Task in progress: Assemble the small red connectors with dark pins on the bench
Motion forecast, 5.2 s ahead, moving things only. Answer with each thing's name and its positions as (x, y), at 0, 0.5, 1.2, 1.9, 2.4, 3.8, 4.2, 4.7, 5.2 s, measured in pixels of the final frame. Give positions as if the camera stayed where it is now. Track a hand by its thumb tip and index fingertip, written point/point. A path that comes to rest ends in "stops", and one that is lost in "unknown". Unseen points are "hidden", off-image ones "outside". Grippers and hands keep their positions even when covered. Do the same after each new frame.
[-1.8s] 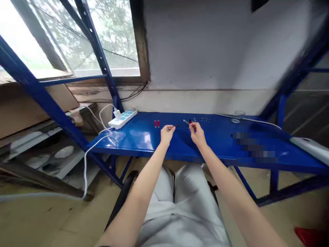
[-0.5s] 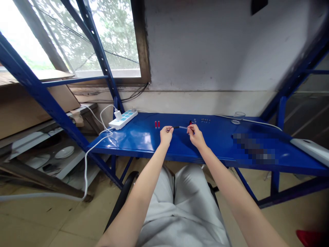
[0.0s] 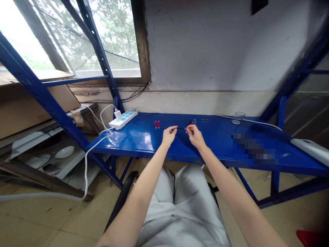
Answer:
black cap with applicator pin: (177, 128) (180, 128) (180, 130) (181, 131) (182, 130) (162, 125) stops
small clear tube: (185, 129) (186, 129) (187, 130) (187, 131) (187, 130) (162, 128) stops
left hand: (177, 129)/(177, 127) (179, 131)/(179, 125) (181, 129)/(180, 129) (182, 131)/(180, 129) (182, 130)/(181, 129) (162, 122)/(163, 121) stops

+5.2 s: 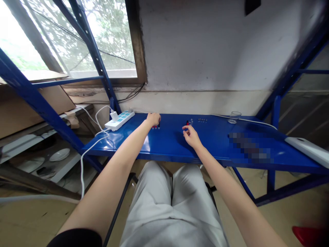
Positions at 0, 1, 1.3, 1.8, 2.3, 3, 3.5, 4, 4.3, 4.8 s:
red cap with applicator pin: (187, 123) (187, 123) (187, 123) (184, 128) (171, 126) (172, 127) (172, 127) (174, 126) (177, 127) (178, 128)
small clear tube: hidden (191, 125) (191, 125) (191, 125) (191, 125) (180, 126) (180, 127) (180, 128) stops
left hand: (158, 123)/(160, 122) (184, 129)/(187, 120) (185, 129)/(189, 121) (181, 128)/(182, 129) (170, 128)/(170, 127) (169, 128)/(169, 128) (170, 128)/(169, 128) (171, 130)/(171, 126) (174, 131)/(174, 125) (175, 131)/(177, 125)
right hand: (184, 132)/(182, 129) (197, 131)/(194, 129) (196, 132)/(194, 128) (189, 131)/(188, 128) (185, 130)/(188, 127) (185, 126)/(183, 126) (186, 126)/(183, 126) (184, 128)/(182, 127) (182, 129)/(180, 126) (179, 132)/(178, 126)

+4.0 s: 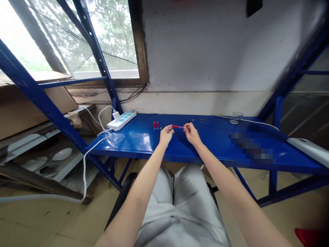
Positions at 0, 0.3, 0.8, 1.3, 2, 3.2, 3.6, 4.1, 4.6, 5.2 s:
red cap with applicator pin: (176, 126) (179, 127) (180, 128) (180, 128) (171, 124) stops
small clear tube: (182, 128) (183, 128) (182, 130) (183, 131) hidden (168, 128) stops
left hand: (173, 130)/(173, 126) (176, 131)/(176, 125) (177, 131)/(179, 125) (178, 130)/(178, 124) (172, 127)/(171, 127) (170, 131)/(167, 131) (184, 130)/(185, 125) (189, 129)/(190, 119) (189, 124)/(189, 123) (186, 128)/(187, 128)
right hand: (186, 128)/(184, 127) (184, 129)/(182, 126) (181, 132)/(180, 127) (181, 132)/(179, 129) (182, 133)/(179, 131) (188, 131)/(185, 131) (198, 130)/(195, 129) (198, 131)/(194, 130) (195, 132)/(192, 130) (190, 131)/(191, 127)

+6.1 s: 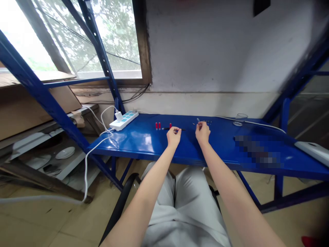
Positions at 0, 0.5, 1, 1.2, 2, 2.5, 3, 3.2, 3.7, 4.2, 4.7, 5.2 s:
black cap with applicator pin: (179, 130) (180, 128) (180, 129) (182, 129) (184, 127) (184, 127) (183, 126) (184, 126) (175, 127) stops
small clear tube: (198, 121) (188, 128) (187, 128) (188, 129) (187, 129) (188, 129) (188, 128) (186, 128) (175, 130) stops
left hand: (180, 130)/(180, 130) (179, 127)/(178, 129) (178, 128)/(178, 129) (179, 128)/(180, 128) (183, 134)/(183, 125) (181, 131)/(182, 127) (182, 126)/(181, 126) (182, 124)/(181, 124) (175, 123)/(175, 124) (174, 123)/(175, 123) (177, 121)/(179, 119) (167, 128)/(167, 134)
right hand: (198, 125)/(198, 123) (191, 126)/(193, 128) (191, 127)/(193, 129) (190, 127)/(192, 128) (188, 129)/(188, 127) (189, 128)/(189, 127) (189, 128)/(188, 126) (189, 128)/(187, 126) (190, 126)/(190, 126) (190, 126)/(189, 126) (190, 126)/(190, 126) (193, 126)/(193, 128)

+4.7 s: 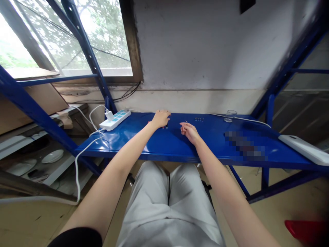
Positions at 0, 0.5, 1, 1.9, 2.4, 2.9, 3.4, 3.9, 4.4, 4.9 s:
left hand: (169, 119)/(170, 117) (158, 126)/(159, 133) (159, 126)/(160, 133) (158, 126)/(159, 133) (158, 126)/(159, 133) (158, 126)/(159, 133) (168, 129)/(163, 120) (168, 130)/(168, 127) stops
right hand: (182, 124)/(181, 124) (184, 124)/(185, 126) (184, 125)/(184, 127) (175, 127)/(174, 126) (166, 130)/(168, 128) (165, 129)/(167, 128) (170, 127)/(171, 128) (172, 130)/(171, 129) (174, 126)/(172, 130) (172, 126)/(173, 132)

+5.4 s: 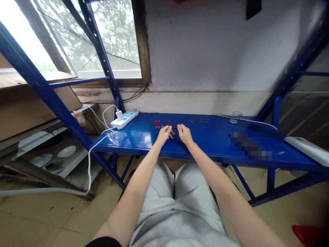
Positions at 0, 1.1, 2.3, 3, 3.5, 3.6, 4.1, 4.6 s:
right hand: (179, 126)/(178, 131) (179, 126)/(180, 132) (180, 125)/(180, 131) (180, 124)/(181, 131) (184, 123)/(182, 128) (181, 124)/(179, 127) (173, 131)/(172, 131) (173, 132)/(173, 132)

